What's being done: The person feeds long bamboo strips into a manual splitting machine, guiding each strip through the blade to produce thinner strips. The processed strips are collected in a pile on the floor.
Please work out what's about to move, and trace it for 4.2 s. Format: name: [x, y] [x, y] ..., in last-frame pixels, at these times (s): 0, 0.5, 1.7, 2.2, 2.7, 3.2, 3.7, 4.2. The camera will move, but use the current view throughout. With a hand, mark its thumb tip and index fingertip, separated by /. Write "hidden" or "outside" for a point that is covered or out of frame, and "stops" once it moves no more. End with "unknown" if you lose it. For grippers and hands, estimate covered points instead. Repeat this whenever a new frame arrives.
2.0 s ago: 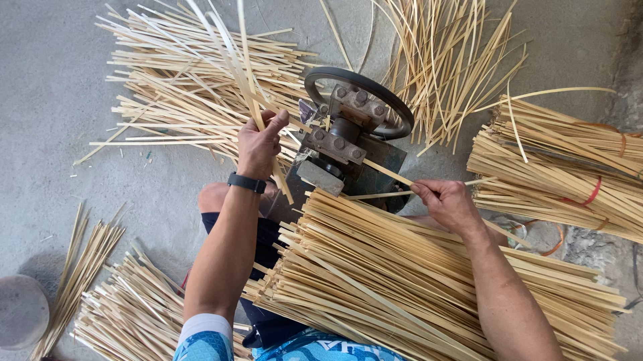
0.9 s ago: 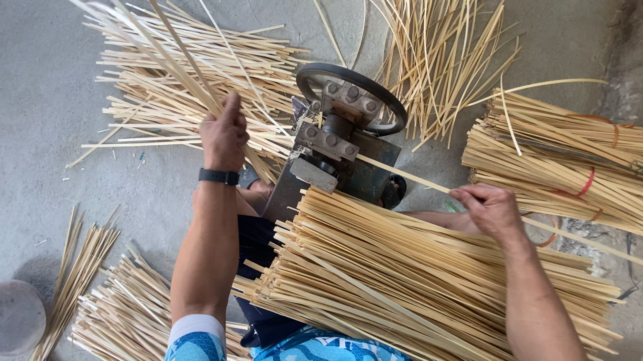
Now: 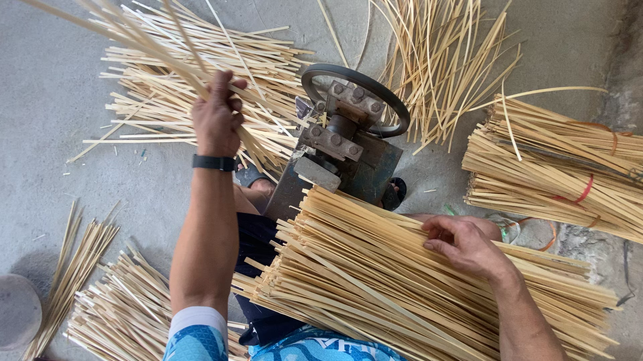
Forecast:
bunch of thin split bamboo strips: [191, 76] [182, 93] [235, 93] [176, 81] [227, 87] [241, 88] [191, 82] [217, 88]
long flat bamboo strip: hidden [464, 240] [397, 177] hidden hidden hidden hidden hidden
long flat bamboo strip: hidden hidden hidden [487, 235] [425, 187] [279, 109] hidden hidden
long flat bamboo strip: hidden hidden hidden hidden hidden hidden [455, 244] [495, 224]
left hand: [223, 74]/[233, 78] [194, 81]/[211, 81] [273, 100]/[277, 109] [207, 73]/[213, 82] [254, 92]/[255, 111] [262, 87]/[274, 96] [201, 75]/[223, 81] [246, 91]/[248, 105]
right hand: [428, 244]/[426, 235] [434, 245]/[434, 241] [424, 197]/[427, 190] [455, 224]/[450, 222] [413, 187]/[412, 180] [411, 237]/[411, 234] [424, 243]/[426, 235] [461, 211]/[460, 206]

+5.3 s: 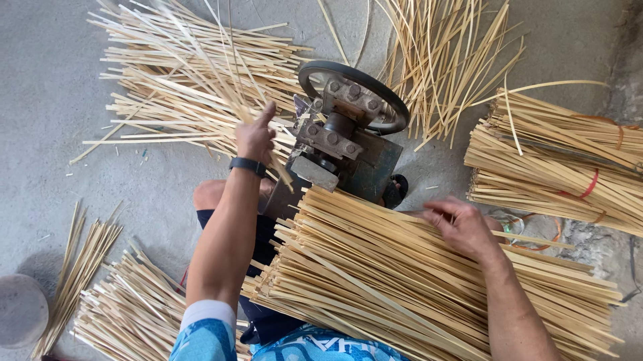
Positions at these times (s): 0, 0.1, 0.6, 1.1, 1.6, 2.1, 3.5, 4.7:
bunch of thin split bamboo strips: [233, 98] [239, 106] [196, 76] [298, 97] [210, 88] [233, 89] [209, 83] [150, 89]
long flat bamboo strip: hidden hidden [223, 56] [434, 170] [423, 189] [276, 115] hidden hidden
left hand: [270, 108]/[269, 121] [272, 111]/[281, 116] [209, 63]/[228, 66] [301, 134]/[316, 141] [253, 101]/[251, 96] [264, 94]/[273, 103] [240, 82]/[246, 89] [179, 89]/[204, 94]
right hand: [424, 217]/[421, 208] [419, 229]/[420, 218] [422, 198]/[425, 179] [441, 171]/[441, 163] [425, 198]/[423, 190] [413, 230]/[413, 223] [419, 233]/[417, 226] [455, 205]/[461, 198]

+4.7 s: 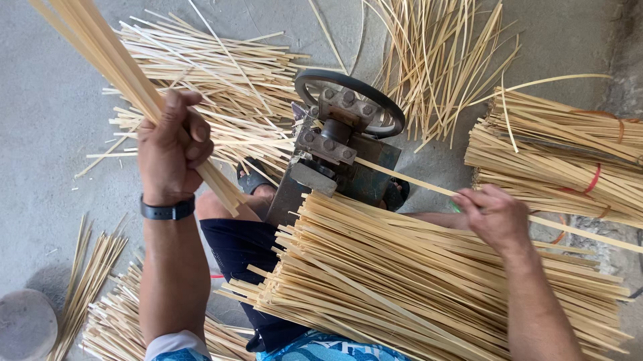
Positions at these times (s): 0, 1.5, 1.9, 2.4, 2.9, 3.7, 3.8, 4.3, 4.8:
bunch of thin split bamboo strips: [143, 98] [210, 97] [228, 96] [228, 98] [231, 102] [233, 103] [234, 101] [239, 100] [212, 95]
long flat bamboo strip: hidden [481, 206] [464, 198] [388, 166] hidden hidden hidden hidden hidden
long flat bamboo strip: hidden hidden hidden hidden [454, 220] [507, 209] [501, 210] [369, 160] hidden
long flat bamboo strip: hidden hidden hidden hidden hidden [435, 213] [435, 213] [435, 213] [479, 217]
left hand: [171, 97]/[196, 101] [236, 93]/[236, 102] [259, 103]/[262, 109] [253, 97]/[257, 106] [254, 93]/[255, 102] [255, 96]/[259, 104] [257, 97]/[261, 100] [259, 97]/[271, 103] [227, 90]/[244, 95]
right hand: [453, 201]/[458, 194] [464, 206]/[461, 198] [430, 194]/[428, 186] [423, 195]/[427, 183] [433, 215]/[435, 210] [473, 205]/[474, 201] [455, 199]/[456, 196] [434, 212]/[439, 198] [462, 216]/[461, 211]

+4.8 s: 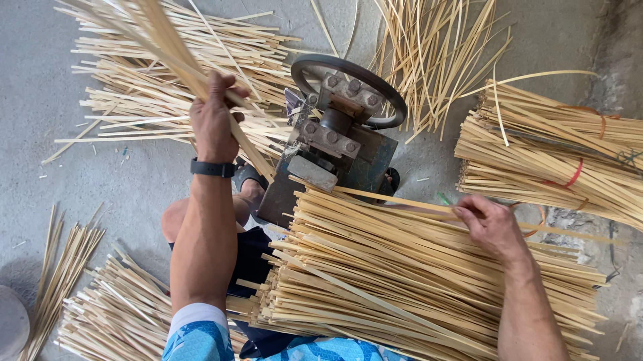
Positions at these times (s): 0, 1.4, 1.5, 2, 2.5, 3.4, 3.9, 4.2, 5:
bunch of thin split bamboo strips: [196, 80] [216, 85] [217, 85] [218, 82] stops
long flat bamboo strip: hidden [483, 221] [489, 228] [485, 229] [501, 216] hidden hidden hidden hidden
left hand: [213, 76]/[232, 81] [245, 83]/[249, 85] [246, 83]/[249, 84] [247, 82]/[250, 84] [251, 82]/[253, 85] [251, 83]/[253, 86] [251, 82]/[253, 87] [254, 82]/[257, 86] [256, 85]/[256, 91]
right hand: [454, 212]/[453, 207] [463, 224]/[462, 216] [465, 230]/[465, 217] [462, 227]/[461, 221] [473, 207]/[475, 201] [443, 230]/[441, 226] [442, 225]/[443, 219] [446, 223]/[448, 211] [430, 191]/[430, 182]

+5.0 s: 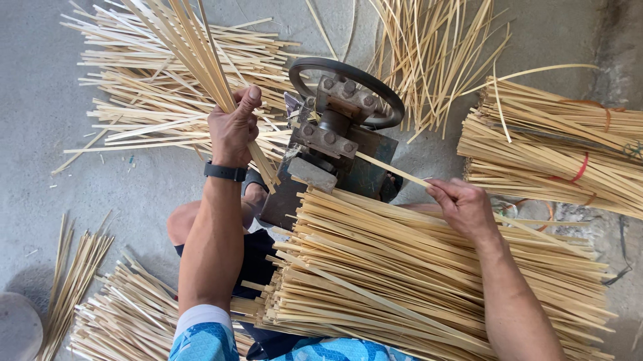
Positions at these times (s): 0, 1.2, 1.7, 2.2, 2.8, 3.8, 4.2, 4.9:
bunch of thin split bamboo strips: [221, 90] [198, 85] [196, 114] [152, 100] [120, 87] [201, 93] [201, 95] [165, 100]
long flat bamboo strip: [462, 201] [238, 71] [367, 140] [386, 81] hidden hidden hidden hidden
long flat bamboo strip: hidden hidden hidden hidden [440, 222] [397, 174] [260, 113] hidden
left hand: [253, 91]/[253, 96] [222, 82]/[236, 97] [223, 175]/[230, 179] [171, 151]/[194, 160] [114, 73]/[141, 77] [245, 99]/[241, 101] [234, 92]/[234, 94] [175, 86]/[193, 81]
right hand: [429, 191]/[429, 182] [423, 192]/[431, 169] [382, 153]/[398, 136] [543, 123]/[521, 133] [406, 218]/[407, 211] [409, 180]/[408, 175] [418, 219]/[420, 213] [434, 224]/[432, 218]

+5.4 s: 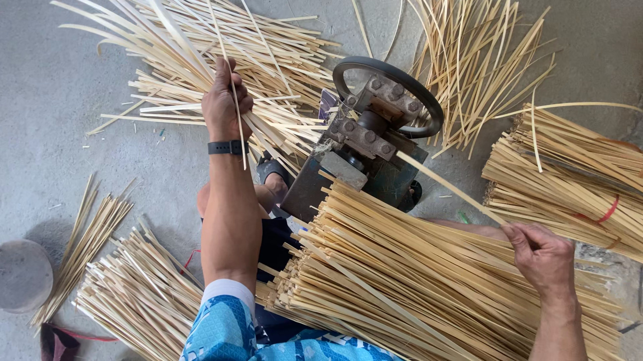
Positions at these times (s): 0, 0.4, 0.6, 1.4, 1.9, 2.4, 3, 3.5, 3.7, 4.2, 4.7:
bunch of thin split bamboo strips: [206, 80] [200, 67] [236, 69] [207, 74] [252, 73] [259, 74] [245, 72] [259, 77] [258, 76] [264, 78] [266, 79]
long flat bamboo strip: [512, 230] [483, 215] [417, 175] hidden hidden hidden hidden hidden hidden hidden hidden
long flat bamboo strip: hidden hidden hidden [509, 229] [460, 201] [288, 87] hidden hidden hidden hidden hidden
long flat bamboo strip: hidden hidden hidden hidden hidden [483, 241] [487, 216] [305, 105] hidden hidden hidden
long flat bamboo strip: hidden hidden hidden hidden hidden hidden hidden [483, 243] [489, 242] [506, 229] [361, 139]
left hand: [219, 60]/[234, 61] [236, 60]/[230, 60] [269, 72]/[267, 76] [214, 58]/[232, 62] [284, 76]/[285, 86] [276, 69]/[288, 78] [275, 72]/[276, 71] [288, 75]/[288, 79] [287, 74]/[287, 78] [296, 80]/[292, 81] [296, 78]/[293, 81]
right hand: [506, 229]/[509, 228] [457, 204]/[459, 199] [452, 201]/[454, 194] [497, 230]/[495, 223] [453, 205]/[454, 195] [456, 237]/[452, 231] [458, 210]/[456, 202] [456, 242]/[454, 235] [467, 240]/[466, 234] [477, 213]/[474, 209] [454, 233]/[456, 223]

